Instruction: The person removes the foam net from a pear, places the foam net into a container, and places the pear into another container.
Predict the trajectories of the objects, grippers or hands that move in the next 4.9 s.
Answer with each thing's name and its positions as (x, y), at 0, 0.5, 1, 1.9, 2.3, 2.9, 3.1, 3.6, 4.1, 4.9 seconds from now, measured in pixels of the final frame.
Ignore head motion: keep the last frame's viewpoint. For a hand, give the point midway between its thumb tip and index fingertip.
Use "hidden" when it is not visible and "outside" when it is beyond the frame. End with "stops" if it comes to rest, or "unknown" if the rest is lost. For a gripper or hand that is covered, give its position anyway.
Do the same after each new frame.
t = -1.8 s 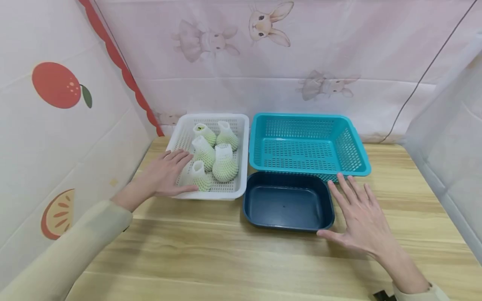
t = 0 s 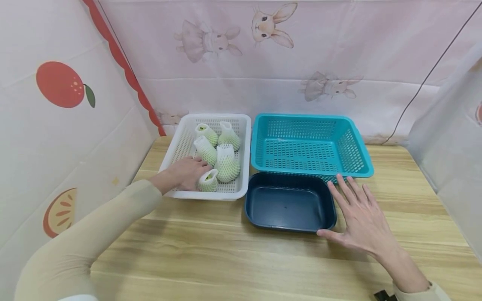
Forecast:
green pear: (208, 182) (208, 182) (205, 179) (201, 171) (206, 173) (219, 188) (225, 196) (239, 218) (246, 244) (257, 258)
white foam net sleeve: (209, 180) (209, 180) (206, 176) (203, 167) (208, 169) (219, 185) (225, 194) (239, 216) (246, 242) (257, 256)
left hand: (204, 180) (204, 179) (201, 177) (196, 171) (200, 174) (214, 189) (221, 196) (234, 218) (243, 244) (253, 257)

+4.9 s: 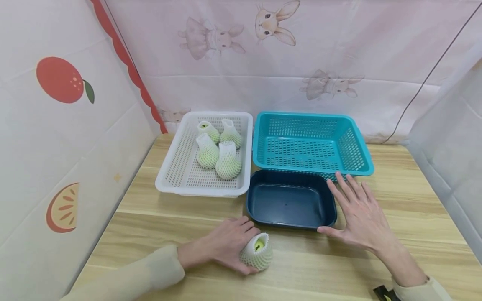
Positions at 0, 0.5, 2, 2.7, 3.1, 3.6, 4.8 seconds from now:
green pear: (258, 253) (259, 254) (260, 235) (267, 208) (275, 205) (279, 205) (285, 204)
white foam net sleeve: (258, 252) (259, 252) (261, 234) (267, 208) (275, 205) (279, 205) (282, 204)
left hand: (254, 252) (256, 252) (256, 233) (263, 208) (271, 204) (274, 204) (274, 207)
right hand: (319, 205) (318, 205) (315, 204) (299, 206) (292, 205) (285, 205) (281, 205)

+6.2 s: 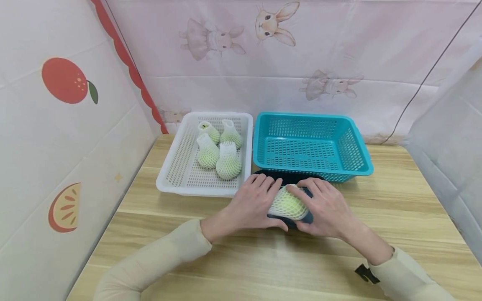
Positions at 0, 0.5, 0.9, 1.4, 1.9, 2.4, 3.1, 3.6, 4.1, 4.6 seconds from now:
right hand: (287, 205) (285, 206) (284, 206) (289, 205) (299, 198) (295, 203) (292, 206) (291, 205) stops

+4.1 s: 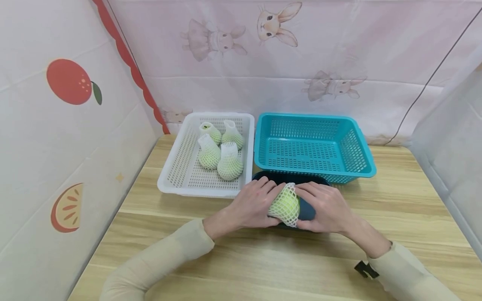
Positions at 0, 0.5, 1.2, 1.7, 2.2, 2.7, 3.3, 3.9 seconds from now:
green pear: (286, 205) (290, 204) (298, 202) (308, 199) (319, 197) (330, 194) (337, 191) (339, 184)
white foam net sleeve: (285, 205) (287, 204) (288, 202) (288, 201) (289, 198) (289, 196) (291, 197) (291, 192)
right hand: (289, 204) (293, 203) (296, 201) (305, 199) (318, 197) (332, 194) (339, 192) (342, 185)

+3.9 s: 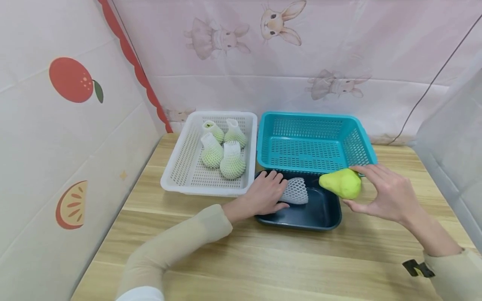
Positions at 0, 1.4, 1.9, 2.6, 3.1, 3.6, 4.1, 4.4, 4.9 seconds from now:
green pear: (343, 183) (337, 155) (332, 149) (325, 143) (321, 143) (322, 148) (324, 151) (324, 148) (317, 139)
left hand: (283, 194) (259, 197) (254, 200) (252, 199) (253, 200) (252, 200) (252, 200) (250, 197) (243, 190)
right hand: (345, 184) (338, 158) (332, 150) (323, 143) (319, 144) (320, 147) (324, 149) (322, 147) (324, 141)

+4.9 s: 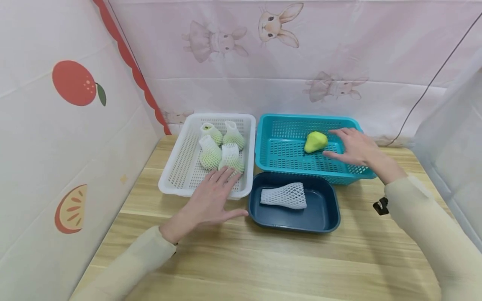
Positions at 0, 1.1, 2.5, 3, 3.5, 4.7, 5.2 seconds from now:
left hand: (241, 192) (225, 171) (220, 166) (226, 164) (226, 164) (231, 166) (230, 166)
right hand: (322, 143) (331, 165) (331, 187) stops

